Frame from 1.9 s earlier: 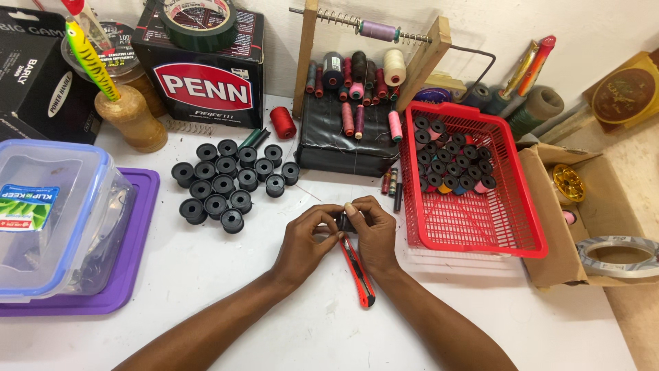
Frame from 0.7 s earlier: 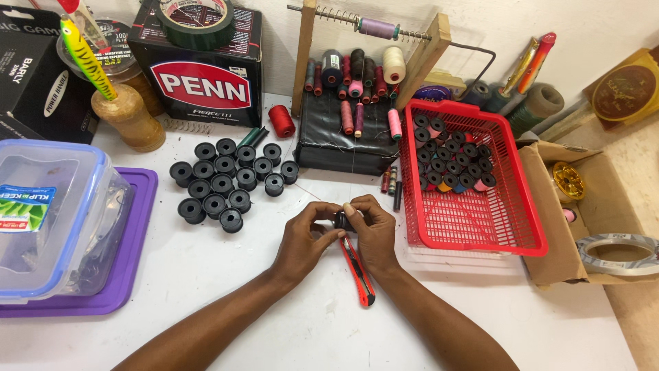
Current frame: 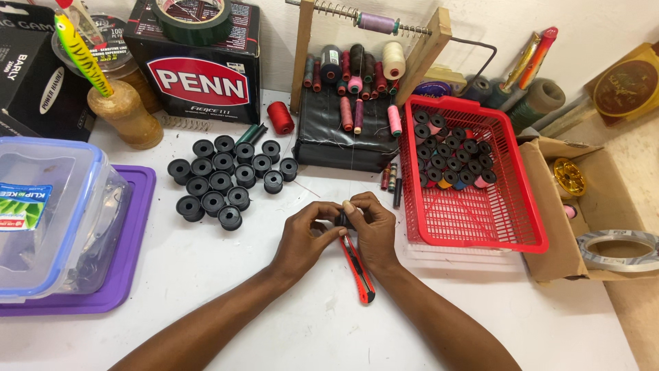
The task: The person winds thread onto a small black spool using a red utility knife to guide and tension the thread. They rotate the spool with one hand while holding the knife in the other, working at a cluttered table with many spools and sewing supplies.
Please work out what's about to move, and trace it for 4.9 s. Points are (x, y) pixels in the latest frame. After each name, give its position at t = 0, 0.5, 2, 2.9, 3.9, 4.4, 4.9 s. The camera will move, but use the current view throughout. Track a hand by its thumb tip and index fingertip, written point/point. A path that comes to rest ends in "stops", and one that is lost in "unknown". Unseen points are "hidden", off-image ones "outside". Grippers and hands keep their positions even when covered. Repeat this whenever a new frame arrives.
left hand: (346, 231)/(336, 216) (345, 230)/(337, 225) (346, 233)/(338, 229) (345, 231)/(337, 227) (346, 234)/(333, 229) (347, 237)/(333, 226) (347, 234)/(334, 219)

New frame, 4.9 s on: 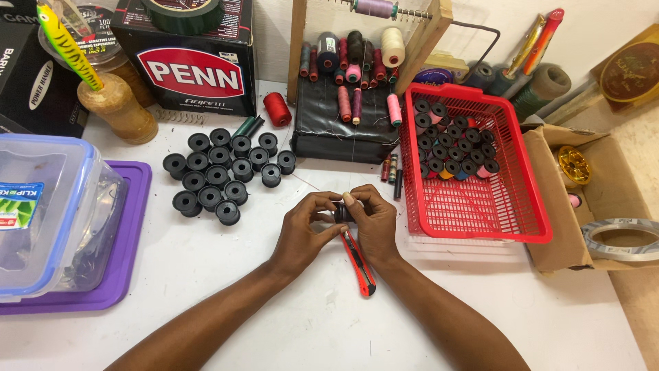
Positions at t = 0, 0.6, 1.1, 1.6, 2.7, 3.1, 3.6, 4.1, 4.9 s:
left hand: (346, 227)/(333, 212) (343, 226)/(332, 206) (345, 226)/(334, 203) stops

